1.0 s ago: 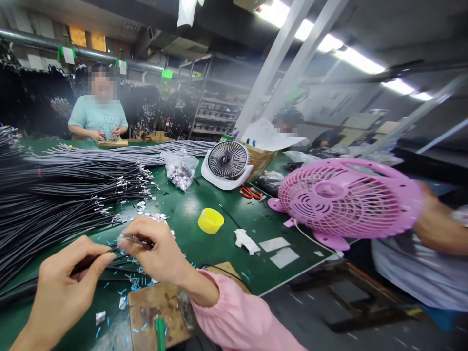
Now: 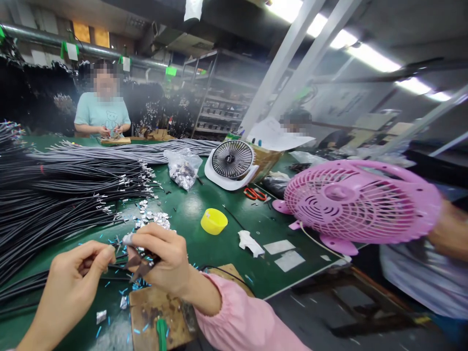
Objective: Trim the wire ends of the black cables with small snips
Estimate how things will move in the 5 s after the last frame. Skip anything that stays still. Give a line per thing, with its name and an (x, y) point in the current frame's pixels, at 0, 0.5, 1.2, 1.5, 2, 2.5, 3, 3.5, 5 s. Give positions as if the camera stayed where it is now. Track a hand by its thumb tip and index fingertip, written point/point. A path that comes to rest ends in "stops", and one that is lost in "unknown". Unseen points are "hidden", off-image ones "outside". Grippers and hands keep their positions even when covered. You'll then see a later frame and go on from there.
small black snips: (144, 258) (150, 245) (143, 249) (148, 241) (152, 239) (150, 244) (146, 246) (148, 250) (142, 246)
left hand: (116, 246)/(111, 265) (121, 247)/(114, 266) (123, 248)/(117, 268) (120, 246)/(106, 279) (122, 252)/(112, 280) (116, 252)/(112, 260) (119, 249)/(113, 280) (116, 254)/(108, 265) (102, 246)/(102, 260)
right hand: (126, 252)/(119, 255) (126, 237)/(125, 252) (124, 248)/(120, 253) (123, 240)/(127, 253) (121, 242)/(127, 253) (120, 242)/(128, 252) (124, 245)/(123, 256) (118, 247)/(122, 251) (119, 246)/(112, 266)

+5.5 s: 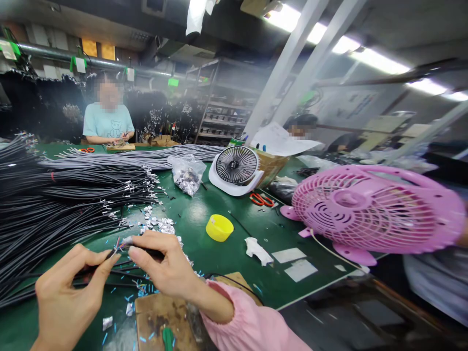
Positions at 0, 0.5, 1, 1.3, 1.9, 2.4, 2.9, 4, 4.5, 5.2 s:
small black snips: (149, 252) (150, 252) (152, 251) (151, 252) (152, 252) (145, 256) (148, 258) (160, 237) (157, 257) (144, 275)
black cable with stripped end: (91, 268) (92, 271) (93, 269) (93, 266) (92, 264) (93, 269) (97, 269) (107, 269) stops
left hand: (114, 252)/(110, 267) (111, 252)/(111, 268) (112, 254)/(114, 272) (125, 245)/(100, 286) (119, 251)/(117, 261) (120, 257)/(118, 280) (123, 254)/(121, 276) (133, 267)/(120, 284) (132, 258)/(124, 277) (130, 257)/(125, 276)
right hand: (125, 253)/(120, 263) (122, 259)/(130, 274) (130, 248)/(136, 268) (131, 250)/(137, 270) (121, 252)/(128, 259) (118, 259)/(131, 271) (130, 256)/(129, 269) (131, 250)/(145, 264) (125, 246)/(144, 261) (131, 256)/(138, 270)

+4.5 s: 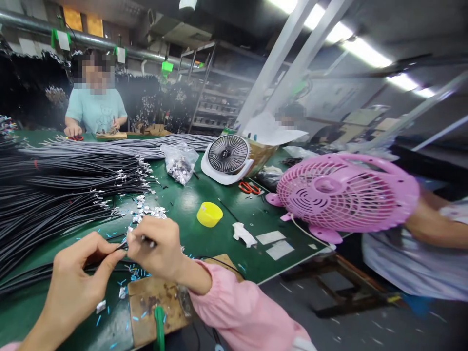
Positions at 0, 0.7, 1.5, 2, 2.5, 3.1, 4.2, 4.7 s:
small black snips: (148, 242) (136, 260) (174, 218) (133, 274) (168, 229) (150, 244) (152, 246) (154, 235)
black cable with stripped end: (99, 257) (97, 256) (89, 257) (98, 255) (96, 262) stops
left hand: (123, 244)/(116, 262) (121, 243)/(117, 261) (116, 248)/(110, 266) (118, 247)/(118, 250) (113, 242)/(113, 269) (115, 245)/(115, 273) (116, 247)/(120, 264) (117, 247)/(121, 259)
right hand: (115, 233)/(136, 246) (123, 242)/(130, 255) (151, 205)/(149, 222) (128, 249)/(128, 260) (149, 220)/(144, 229) (120, 243)/(123, 249) (128, 243)/(124, 247) (130, 237)/(146, 250)

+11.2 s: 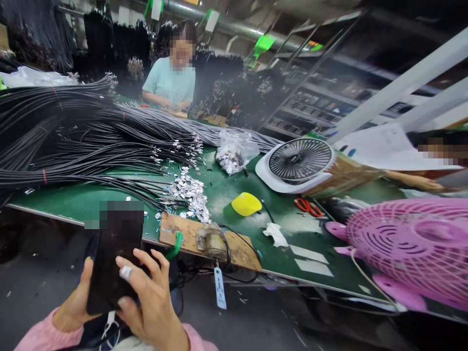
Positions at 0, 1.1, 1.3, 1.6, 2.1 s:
right hand: (115, 289)/(113, 260) (115, 314)/(110, 299) (124, 314)/(115, 299) (142, 305)/(130, 287) (145, 302)/(134, 289)

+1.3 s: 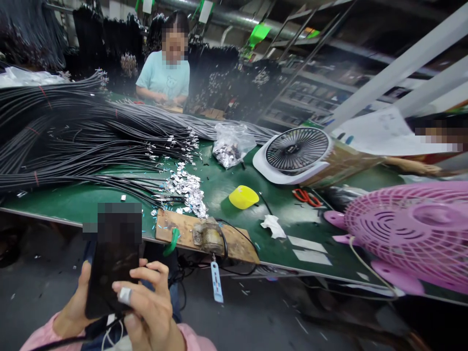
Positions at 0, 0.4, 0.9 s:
right hand: (122, 313)/(113, 299) (141, 303)/(129, 286) (143, 300)/(132, 288)

